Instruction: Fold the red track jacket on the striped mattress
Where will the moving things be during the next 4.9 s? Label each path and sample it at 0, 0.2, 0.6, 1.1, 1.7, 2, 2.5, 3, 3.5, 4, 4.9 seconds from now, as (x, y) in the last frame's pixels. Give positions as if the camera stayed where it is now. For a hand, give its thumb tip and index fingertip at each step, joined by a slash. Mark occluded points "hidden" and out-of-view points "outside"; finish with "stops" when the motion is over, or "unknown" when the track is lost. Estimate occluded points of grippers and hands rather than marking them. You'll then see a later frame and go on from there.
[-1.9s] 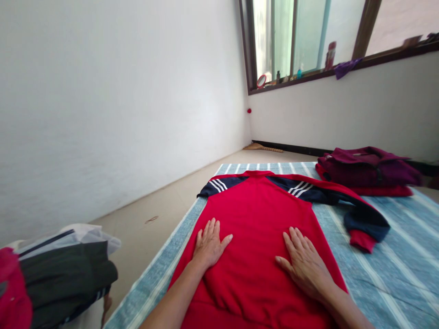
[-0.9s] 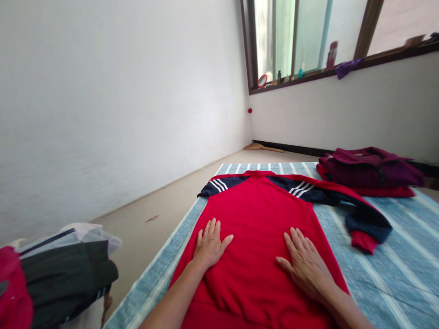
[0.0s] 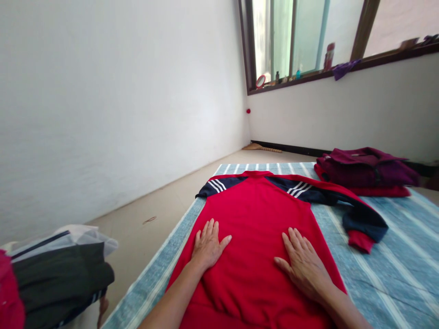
left hand: (229, 236)/(216, 222) (228, 236)/(216, 222) (228, 235)/(216, 221) (228, 234)/(216, 221) (229, 209)/(217, 200) (228, 211)/(217, 203) (227, 204)/(217, 196) (227, 204)/(217, 197) (227, 204)/(218, 197) (229, 203)/(219, 196) (280, 201)/(271, 192)

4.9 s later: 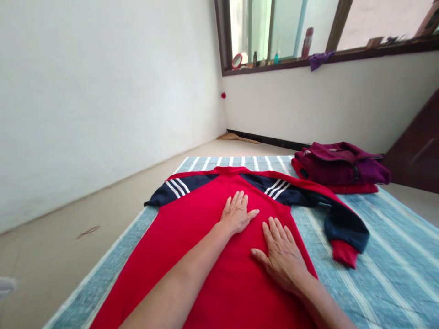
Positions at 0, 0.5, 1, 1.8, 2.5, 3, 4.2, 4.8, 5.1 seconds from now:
left hand: (258, 210)/(247, 197) (268, 201)/(256, 189) (267, 204)/(255, 193) (238, 242)/(231, 221) (214, 246)/(203, 224) unknown

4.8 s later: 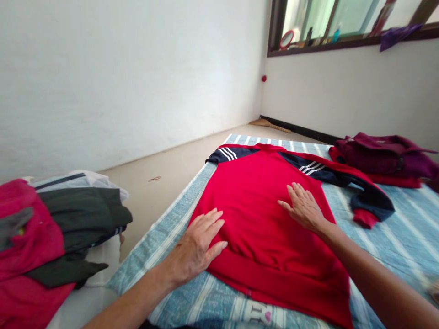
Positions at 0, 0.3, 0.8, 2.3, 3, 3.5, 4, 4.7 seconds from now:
left hand: (222, 243)/(228, 223) (207, 268)/(220, 248) (205, 267)/(222, 256) (188, 259)/(207, 245) (167, 258)/(186, 228) (173, 258)/(190, 233) (232, 278)/(241, 280) (234, 283)/(240, 284)
right hand: (278, 204)/(286, 188) (231, 249)/(232, 222) (228, 241)/(227, 223) (224, 246)/(228, 222) (223, 247)/(228, 222) (222, 247)/(228, 221) (223, 244)/(228, 220) (220, 247)/(228, 220)

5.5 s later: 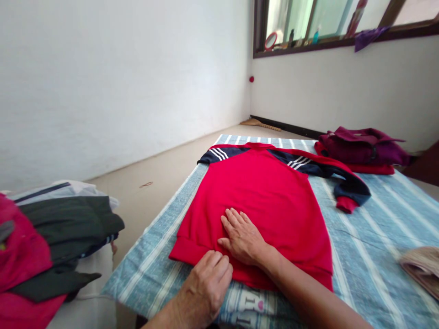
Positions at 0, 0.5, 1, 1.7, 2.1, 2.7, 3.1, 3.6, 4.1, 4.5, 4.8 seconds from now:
left hand: (228, 277)/(236, 276) (241, 278)/(244, 281) (239, 280)/(248, 276) (239, 281)/(249, 275) (237, 280)/(249, 274) (235, 279)/(249, 275) (236, 281)/(249, 275) (234, 280)/(248, 275) (235, 281)/(249, 274) (236, 280)/(247, 273) (234, 277)/(247, 272)
right hand: (218, 240)/(221, 218) (220, 237)/(222, 217) (238, 245)/(241, 219) (248, 243)/(248, 218) (256, 251)/(259, 224) (255, 251)/(259, 224) (265, 239)/(271, 214) (273, 237)/(279, 217) (263, 230)/(268, 209) (218, 231)/(221, 210) unknown

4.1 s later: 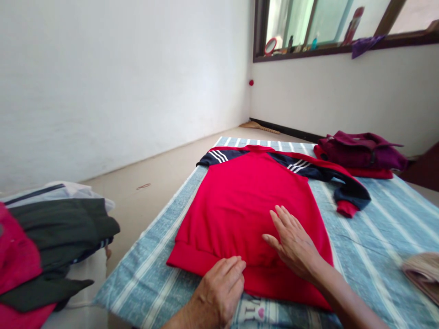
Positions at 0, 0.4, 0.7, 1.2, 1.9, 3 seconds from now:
left hand: (235, 289)/(250, 282) (236, 288)/(248, 281) (234, 285)/(247, 279) (209, 264)/(225, 252) (203, 257)/(220, 251) (205, 238)/(208, 246)
right hand: (264, 235)/(269, 213) (218, 236)/(221, 214) unknown

